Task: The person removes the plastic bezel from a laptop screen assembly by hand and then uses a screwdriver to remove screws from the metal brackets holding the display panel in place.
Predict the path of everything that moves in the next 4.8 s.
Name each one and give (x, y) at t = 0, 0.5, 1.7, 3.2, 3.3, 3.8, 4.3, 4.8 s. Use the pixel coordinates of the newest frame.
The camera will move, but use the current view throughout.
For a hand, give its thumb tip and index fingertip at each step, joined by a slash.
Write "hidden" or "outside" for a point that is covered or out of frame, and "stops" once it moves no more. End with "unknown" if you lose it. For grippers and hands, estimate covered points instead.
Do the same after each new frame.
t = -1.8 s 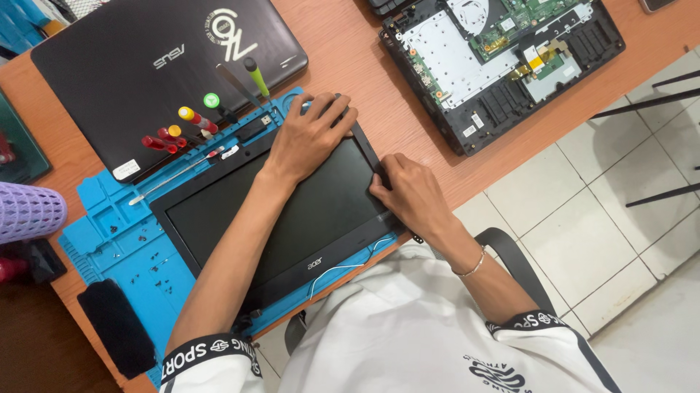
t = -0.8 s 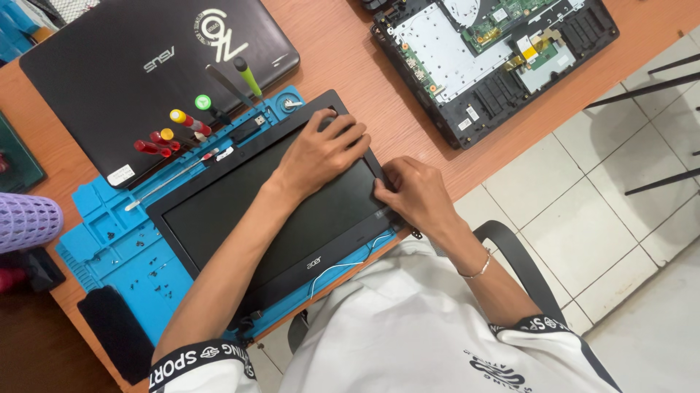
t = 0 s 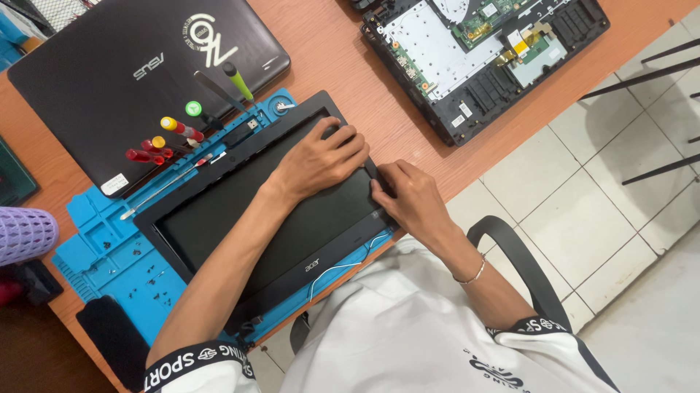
black plastic Acer screen bezel: (271, 211) (271, 209) (273, 211) (274, 212) (275, 213) (279, 214) (287, 215) (299, 212)
laptop display panel and lid assembly: (272, 210) (272, 208) (273, 210) (274, 210) (274, 211) (279, 212) (286, 213) (299, 211)
left hand: (355, 156)/(358, 146) (353, 158)/(359, 146) (353, 156)/(359, 146) (356, 153)/(360, 145) (358, 153)/(361, 144) (364, 166)/(367, 139) (345, 241)/(336, 219) (347, 269)/(328, 252)
right hand: (374, 184)/(381, 173) (370, 181)/(380, 172) (369, 179)/(383, 169) (374, 182)/(382, 168) (375, 182)/(383, 166) (379, 183)/(386, 168) (380, 175)/(386, 160) (377, 250)/(360, 224)

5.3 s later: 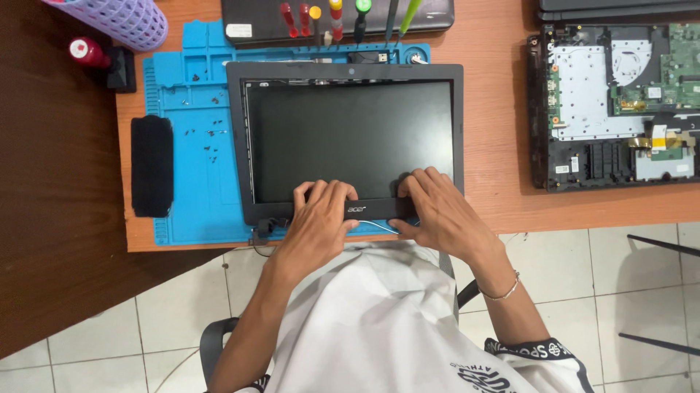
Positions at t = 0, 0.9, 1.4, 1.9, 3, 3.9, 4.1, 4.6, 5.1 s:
laptop display panel and lid assembly: (350, 143) (344, 143) (343, 144) (336, 141) (341, 144) (349, 144) (349, 146) (348, 144) (351, 124)
left hand: (358, 222)/(354, 201) (378, 224)/(374, 192) (380, 225)/(372, 193) (379, 226)/(371, 195) (378, 227)/(375, 194) (376, 229)/(372, 200) (378, 229)/(373, 201) (267, 180)/(261, 165) (236, 187)/(236, 172)
right hand: (393, 229)/(406, 199) (390, 222)/(402, 191) (394, 218)/(409, 189) (392, 225)/(414, 198) (410, 231)/(414, 202) (428, 234)/(428, 200) (472, 184)/(491, 153) (462, 173)/(467, 152) (463, 169)/(467, 147)

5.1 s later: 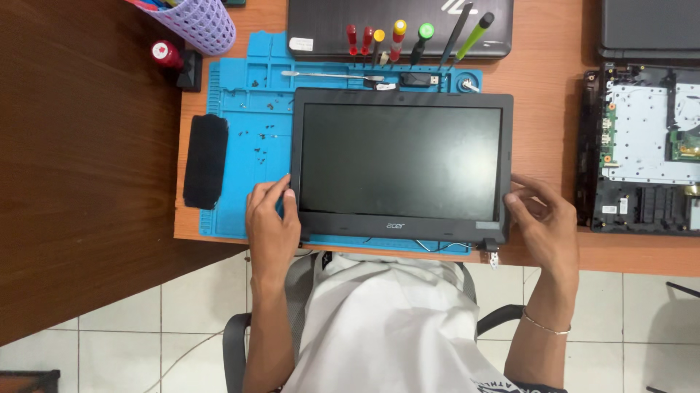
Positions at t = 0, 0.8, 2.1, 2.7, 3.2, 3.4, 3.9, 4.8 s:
black plastic Acer screen bezel: (400, 165) (434, 156) (654, 153) (666, 164) (666, 165) (667, 164) (670, 165) (674, 161)
left hand: (288, 190)/(288, 176) (313, 177)/(311, 164) (587, 173)/(579, 170) (605, 166)/(593, 165) (607, 164)/(593, 165) (609, 163)/(593, 166) (608, 161)/(594, 163) (519, 133)/(519, 110)
right hand: (508, 197)/(513, 176) (560, 195)/(569, 178) outside outside outside outside outside outside

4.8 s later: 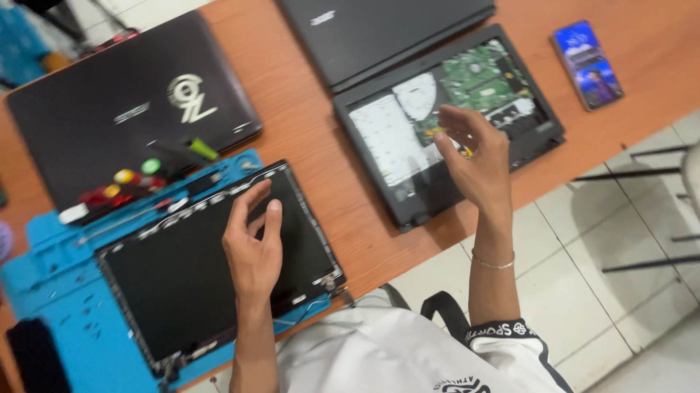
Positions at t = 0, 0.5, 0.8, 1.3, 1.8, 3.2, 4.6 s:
laptop display panel and lid assembly: (219, 270) (219, 270) (225, 272) (222, 268) (220, 257) (206, 269) (203, 264)
lime green screwdriver with black cap: (203, 150) (203, 150) (203, 150) (203, 150) (203, 150) (190, 157) (176, 164)
left hand: (275, 202)/(267, 182) (175, 271)/(171, 257) (130, 304)/(125, 295) (120, 320)/(108, 308) (120, 312)/(109, 298) (166, 172)/(146, 144) (141, 170)/(126, 156)
right hand: (438, 135)/(443, 108) (300, 204)/(296, 180) (287, 212)/(288, 183) (293, 199)/(289, 174) (292, 189)/(286, 165) (216, 179)/(204, 158) (215, 186)/(201, 169)

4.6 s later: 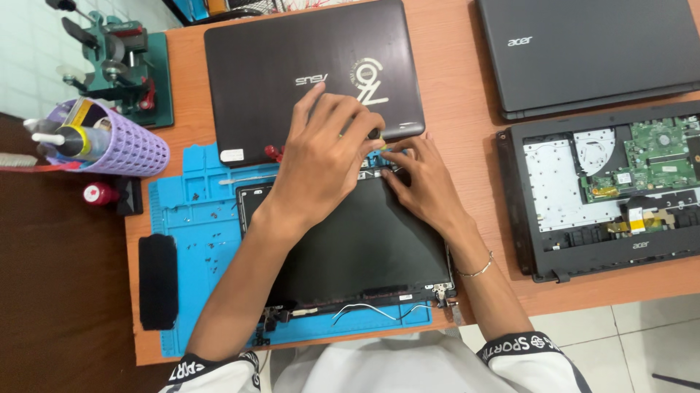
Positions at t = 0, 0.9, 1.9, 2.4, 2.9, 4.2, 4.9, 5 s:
lime green screwdriver with black cap: (375, 142) (253, 188) hidden hidden hidden hidden hidden hidden
left hand: (379, 142)/(379, 125) (229, 191)/(224, 184) (249, 194)/(239, 191) (255, 183)/(254, 183) (250, 192)/(254, 185) (249, 187)/(250, 181) (249, 197)/(252, 189) (253, 194)/(255, 187)
right hand: (385, 174)/(382, 153) (300, 216)/(289, 192) (287, 222)/(276, 196) stops

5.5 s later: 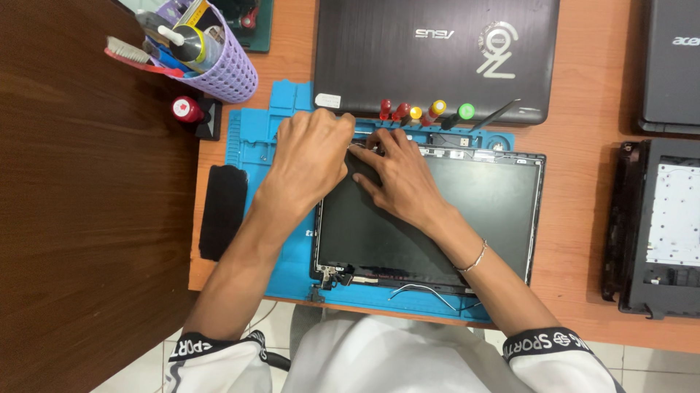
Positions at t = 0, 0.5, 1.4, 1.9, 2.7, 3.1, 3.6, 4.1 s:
left hand: (335, 145)/(349, 118) (343, 141)/(343, 136) (349, 142)/(343, 142) (329, 140)/(332, 135) (327, 143)/(333, 133) (339, 136)/(340, 131) (339, 135)/(345, 124) (343, 133)/(347, 125)

